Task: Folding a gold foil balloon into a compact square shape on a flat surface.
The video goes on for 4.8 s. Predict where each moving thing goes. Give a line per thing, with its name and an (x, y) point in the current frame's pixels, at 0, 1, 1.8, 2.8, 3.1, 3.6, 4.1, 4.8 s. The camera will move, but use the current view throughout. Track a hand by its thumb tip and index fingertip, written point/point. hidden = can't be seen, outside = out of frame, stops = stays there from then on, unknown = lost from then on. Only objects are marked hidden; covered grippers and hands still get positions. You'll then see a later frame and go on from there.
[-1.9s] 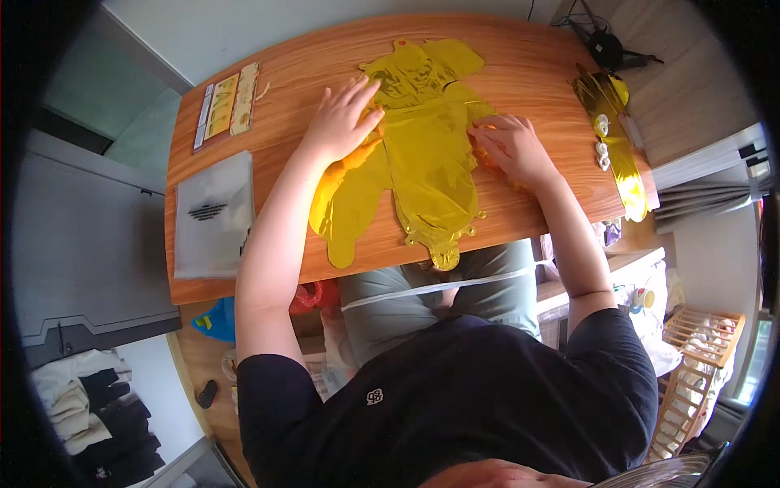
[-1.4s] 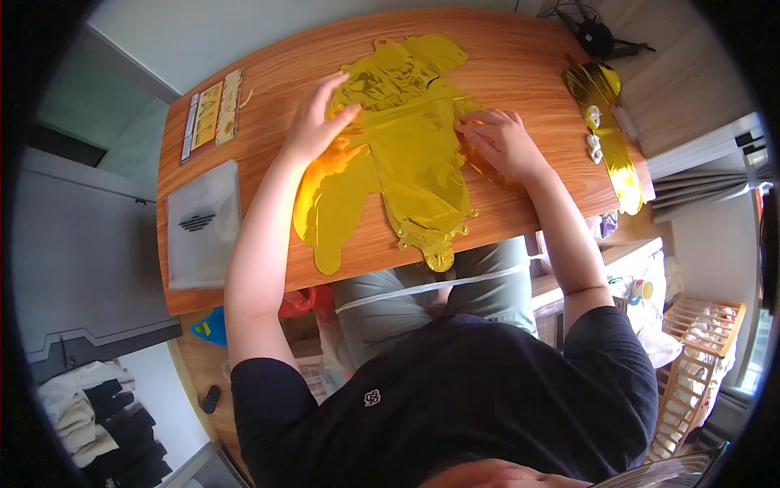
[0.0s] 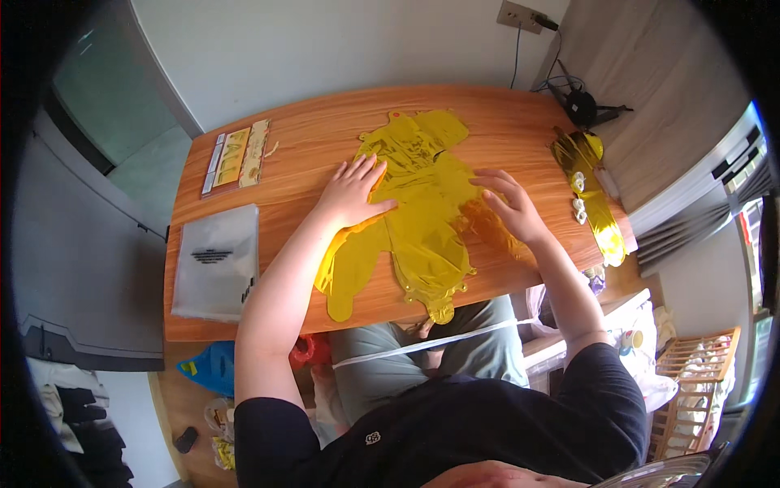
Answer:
large gold foil balloon: (414, 205) (431, 200) (416, 206) (417, 207) (414, 207) (411, 208) (433, 202) (416, 208)
right hand: (483, 192)/(475, 178) (452, 115)/(455, 103) (406, 106)/(402, 98) (403, 129)/(404, 123) (399, 137)/(403, 119) (391, 140)/(398, 113) (455, 152)/(462, 144) (506, 215)/(504, 206)

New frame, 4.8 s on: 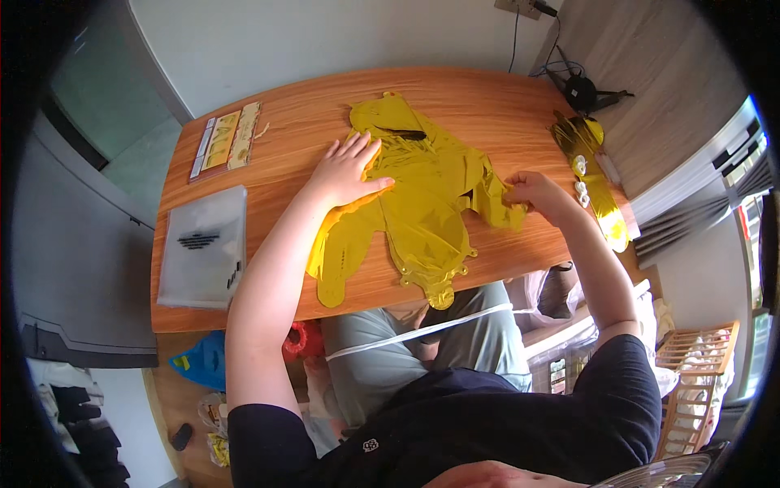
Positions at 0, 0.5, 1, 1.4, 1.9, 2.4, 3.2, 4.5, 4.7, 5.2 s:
large gold foil balloon: (412, 188) (409, 189) (410, 187) (410, 185) (402, 187) (406, 189) (402, 187) (380, 188) (383, 187) (389, 185)
right hand: (506, 196)/(504, 187) (462, 200)/(458, 185) (440, 160)/(437, 142) (428, 153)/(422, 143) (420, 158)/(412, 141) (413, 164)/(409, 131) (406, 171)/(409, 126) unknown

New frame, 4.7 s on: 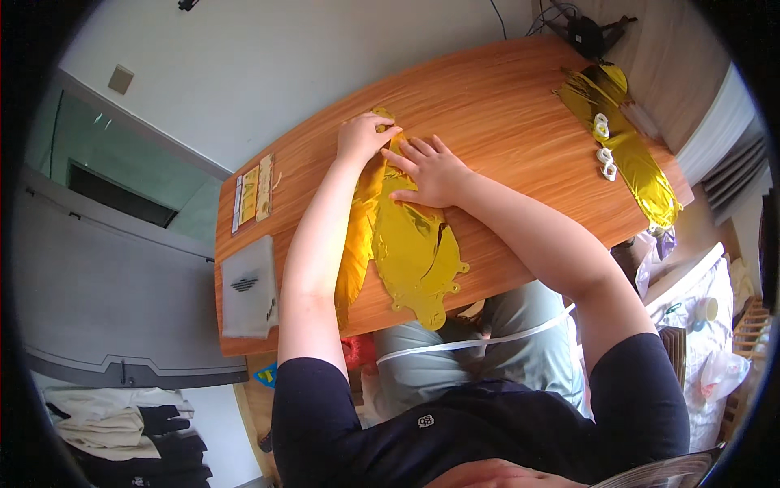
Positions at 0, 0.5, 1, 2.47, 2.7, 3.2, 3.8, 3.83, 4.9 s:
left hand: (398, 128)/(391, 122) (398, 131)/(396, 124) (398, 145)/(397, 124) (402, 238)/(413, 222) (383, 250)/(393, 222) (378, 225)/(388, 201) (380, 232)/(400, 226) (383, 231)/(403, 224) (419, 255)/(380, 184)

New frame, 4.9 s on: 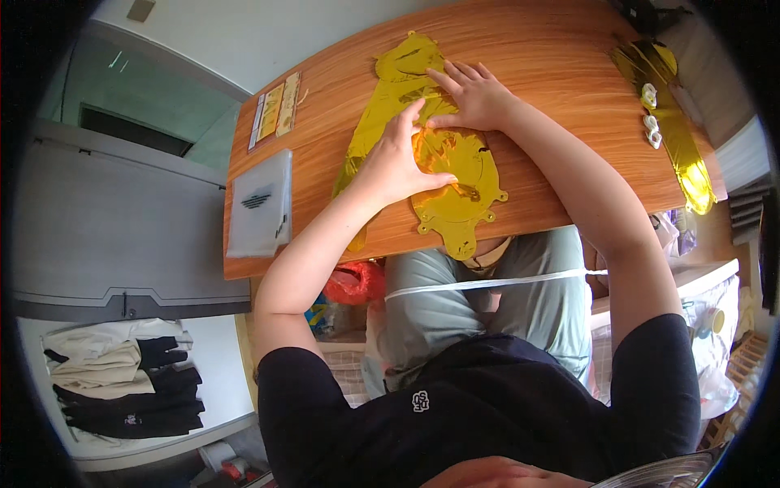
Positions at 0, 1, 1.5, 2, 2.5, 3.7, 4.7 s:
left hand: (450, 181)/(418, 100) (342, 185)/(319, 175) (342, 197)/(330, 187) (447, 137)/(428, 70) (400, 130)/(393, 100) (423, 126)/(412, 90) (429, 136)/(424, 92)

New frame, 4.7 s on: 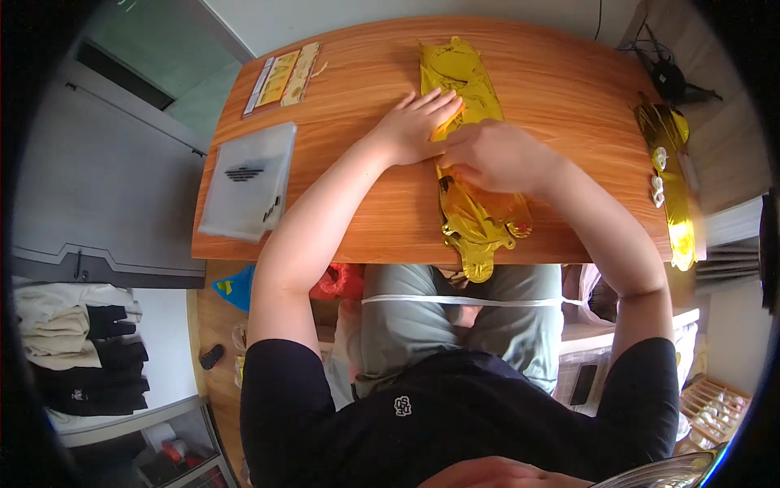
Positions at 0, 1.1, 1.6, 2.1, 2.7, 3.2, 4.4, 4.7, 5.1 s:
left hand: (453, 145)/(458, 98) (447, 114)/(438, 78) (426, 72)/(410, 60) (431, 42)/(434, 42) (428, 108)/(427, 78) (421, 83)/(412, 56) (459, 181)/(465, 117) (456, 190)/(473, 127) (458, 197)/(476, 127)
right hand: (471, 168)/(458, 161) (452, 196)/(437, 177) (446, 200)/(434, 183) (446, 201)/(433, 182) (447, 203)/(433, 182) (447, 204)/(433, 184) (500, 135)/(497, 129) (501, 136)/(499, 131) (506, 150)/(498, 122)

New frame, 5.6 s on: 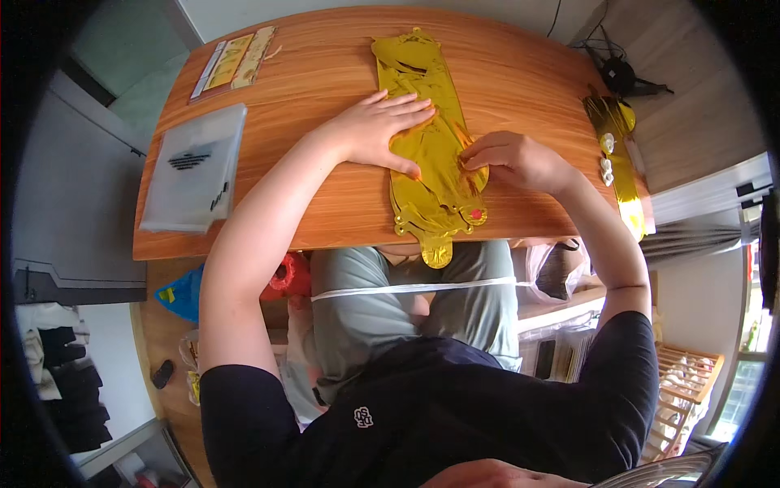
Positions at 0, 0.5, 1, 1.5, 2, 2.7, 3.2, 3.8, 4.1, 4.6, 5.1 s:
large gold foil balloon: (429, 137) (431, 137) (430, 137) (428, 136) (429, 137) (434, 138) (427, 135) (428, 138) (425, 138) (424, 141) (438, 173)
right hand: (494, 165)/(476, 165) (476, 153)/(455, 148) (486, 165)/(469, 157) (437, 164)/(426, 153) (445, 182)/(440, 166) (602, 433)/(609, 418) (453, 164)/(450, 149) (448, 186)/(450, 133) (444, 204)/(442, 128) (480, 159)/(462, 149) (493, 240)/(469, 192)

